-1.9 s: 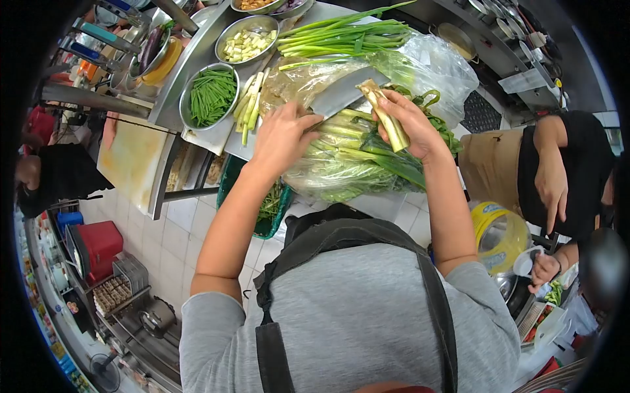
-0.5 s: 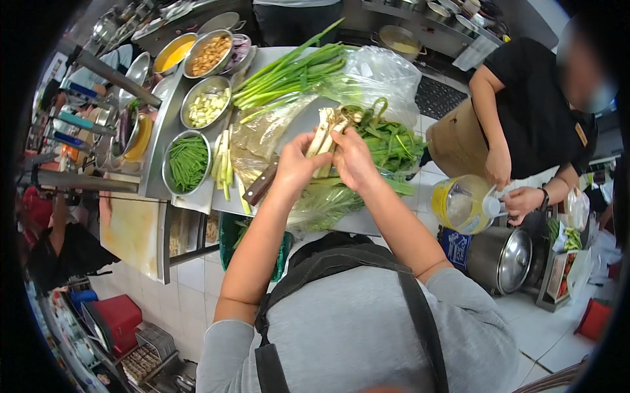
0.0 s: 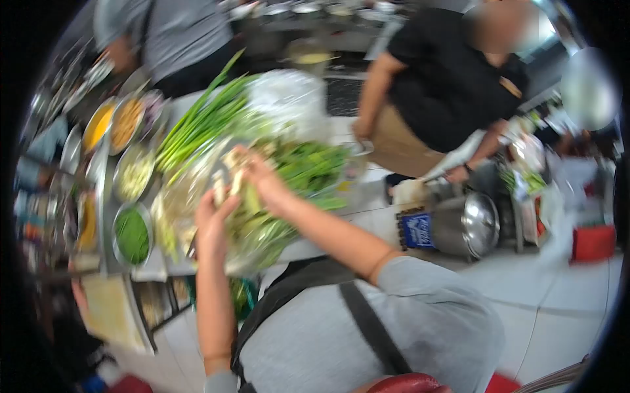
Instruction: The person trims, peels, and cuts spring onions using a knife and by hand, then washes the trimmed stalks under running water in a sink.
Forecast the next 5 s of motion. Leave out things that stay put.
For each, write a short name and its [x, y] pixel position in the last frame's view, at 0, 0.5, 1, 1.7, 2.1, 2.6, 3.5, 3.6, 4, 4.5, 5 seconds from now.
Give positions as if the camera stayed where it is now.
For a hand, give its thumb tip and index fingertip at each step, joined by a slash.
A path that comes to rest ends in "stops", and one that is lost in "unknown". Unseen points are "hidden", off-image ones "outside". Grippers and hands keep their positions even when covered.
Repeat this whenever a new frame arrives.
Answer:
bunch of trimmed spring onion stalks: [229, 182] [227, 180] [225, 187] [219, 178] [237, 166] [239, 173] [226, 192] [227, 191] [229, 201] [221, 214] [219, 227]
left hand: [234, 197]/[228, 187] [235, 188]/[225, 178] [232, 198]/[222, 189] [227, 178]/[221, 174] [239, 157]/[230, 154] [247, 177]/[235, 175] [236, 202]/[216, 188] [242, 204]/[226, 191] [239, 215]/[230, 209] [228, 216]/[227, 213] [220, 230]/[223, 222]
right hand: [241, 171]/[236, 148] [251, 167]/[248, 169] [239, 176]/[238, 170] [259, 152]/[248, 129] [245, 154]/[239, 143] [244, 146]/[239, 146] [236, 165]/[226, 161] [236, 170]/[228, 162] [244, 161]/[232, 154] [224, 187]/[226, 168] [236, 154]/[230, 156]

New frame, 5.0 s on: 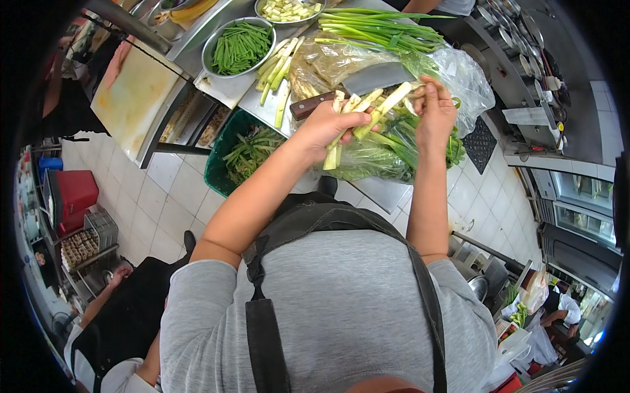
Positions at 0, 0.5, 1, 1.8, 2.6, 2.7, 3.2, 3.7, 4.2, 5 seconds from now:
bunch of trimmed spring onion stalks: [359, 114] [277, 91] [274, 78] [273, 71] [250, 94] [249, 95] [256, 90] [262, 54] [256, 65] [178, 161]
small bundle of peeled spring onion stalks: [279, 66] [279, 66] [279, 66] [279, 66] [280, 64] [279, 64] [278, 74] [295, 51] [284, 22] hidden
left hand: [370, 118]/[371, 115] [292, 96]/[292, 87] [283, 86]/[276, 73] [284, 95]/[271, 80] [260, 110]/[248, 103] [260, 110]/[248, 103] [267, 103]/[254, 94] [273, 55]/[258, 52] [249, 49]/[258, 47] [174, 157]/[183, 142]
right hand: [429, 84]/[421, 79] [431, 105]/[431, 94] [433, 112]/[430, 96] [428, 91]/[424, 78] [300, 53]/[282, 44] [300, 54]/[281, 46] [303, 59]/[286, 58] [315, 57]/[306, 47] [291, 50]/[289, 42] [257, 106]/[259, 92]

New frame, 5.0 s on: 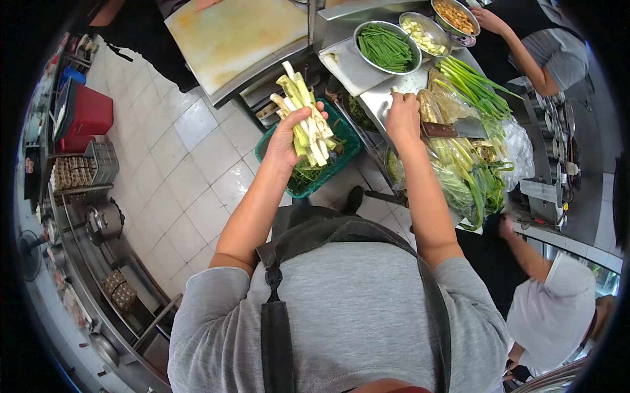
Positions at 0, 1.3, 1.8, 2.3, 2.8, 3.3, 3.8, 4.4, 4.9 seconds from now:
bunch of trimmed spring onion stalks: [304, 116] [199, 212] [127, 305] [99, 312] [103, 338] [110, 353] [119, 369] [121, 379] [116, 371]
single short spring onion piece: [396, 92] [325, 124] [234, 151] [92, 307] hidden hidden hidden hidden hidden
left hand: [308, 111]/[314, 101] [209, 209]/[195, 197] [125, 301]/[124, 297] [98, 307]/[98, 311] [104, 336]/[104, 345] [107, 351]/[106, 358] outside [159, 389]/[165, 388] [163, 379]/[167, 377]
right hand: [388, 107]/[394, 96] [326, 132]/[322, 117] [236, 167]/[233, 153] [96, 317]/[96, 312] [104, 342]/[107, 343] [109, 356]/[113, 357] [115, 373]/[122, 376] [120, 384]/[127, 386] [114, 376]/[120, 378]

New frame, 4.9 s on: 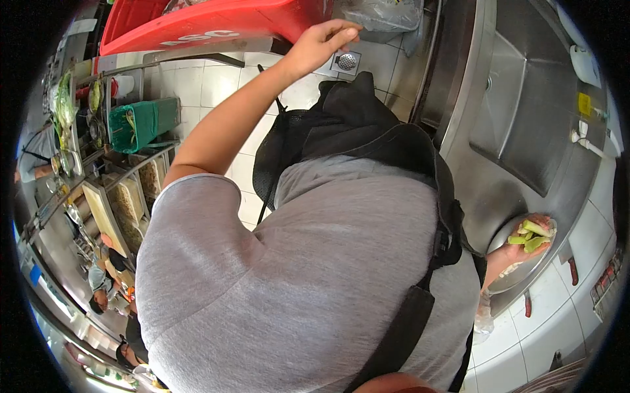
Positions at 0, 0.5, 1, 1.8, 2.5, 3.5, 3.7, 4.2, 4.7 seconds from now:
bunch of trimmed spring onion stalks: [531, 236] [529, 243] [532, 240] [521, 245] [523, 244] [532, 188] [533, 187] [532, 210] [555, 186]
left hand: [352, 33]/[357, 31] [241, 51]/[250, 57] [293, 40]/[313, 49] [273, 119]/[269, 122] [230, 104]/[230, 96] outside outside outside [575, 112]/[579, 113]
right hand: [545, 248]/[548, 221] [541, 257]/[545, 231] [545, 254]/[548, 229] [533, 259]/[538, 236] [535, 260]/[541, 236] [548, 199]/[549, 176] [551, 199]/[553, 174] [549, 222]/[552, 198] [566, 194]/[563, 178]

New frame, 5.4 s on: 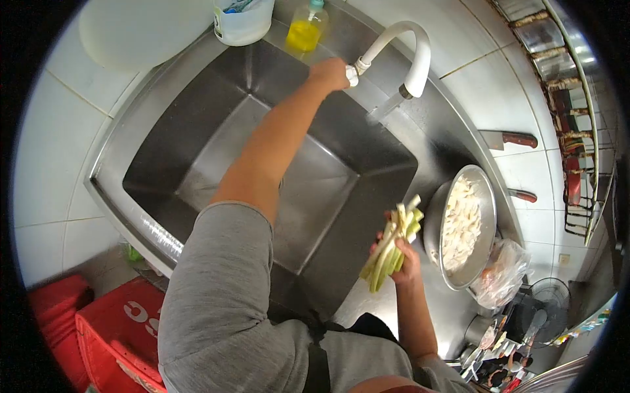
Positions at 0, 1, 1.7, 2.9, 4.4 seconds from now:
bunch of trimmed spring onion stalks: [393, 243] [320, 123] [319, 144] [312, 145] [308, 133]
left hand: [343, 82]/[341, 72] [316, 106]/[314, 99] [310, 108]/[315, 109] [307, 109]/[310, 110] [309, 108]/[302, 105]
right hand: [399, 239]/[388, 214] [327, 109]/[317, 105] [312, 137]/[310, 132] [310, 154]/[305, 151] [316, 128]/[314, 122]

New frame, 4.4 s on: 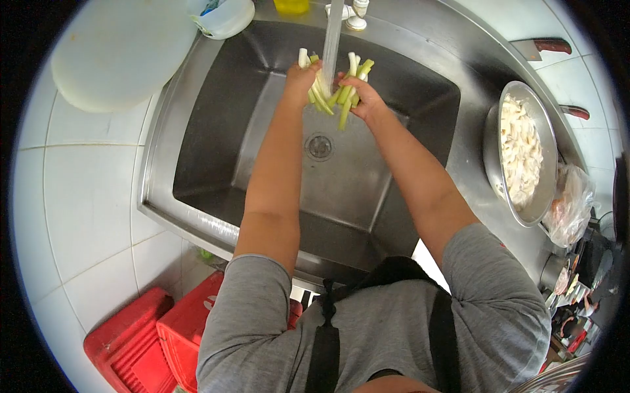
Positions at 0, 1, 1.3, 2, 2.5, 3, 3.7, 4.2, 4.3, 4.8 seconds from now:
bunch of trimmed spring onion stalks: [335, 88] [333, 99] [343, 92] [324, 96] [338, 94] [327, 88] [324, 111] [315, 89] [313, 80] [333, 101]
left hand: [325, 64]/[318, 64] [330, 73]/[324, 73] [338, 63]/[336, 63] [330, 87]/[322, 83] [342, 73]/[331, 69] [329, 68]/[314, 63] [325, 93]/[322, 90] [320, 73]/[310, 66] [317, 64]/[306, 56] [322, 53]/[336, 68]
right hand: [341, 81]/[338, 75] [340, 96]/[330, 96] [362, 76]/[361, 83] [332, 80]/[326, 81] [341, 87]/[338, 83] [331, 78]/[329, 74] [326, 94]/[320, 92] [324, 59]/[306, 64] [326, 51]/[308, 54] [320, 89]/[316, 89]

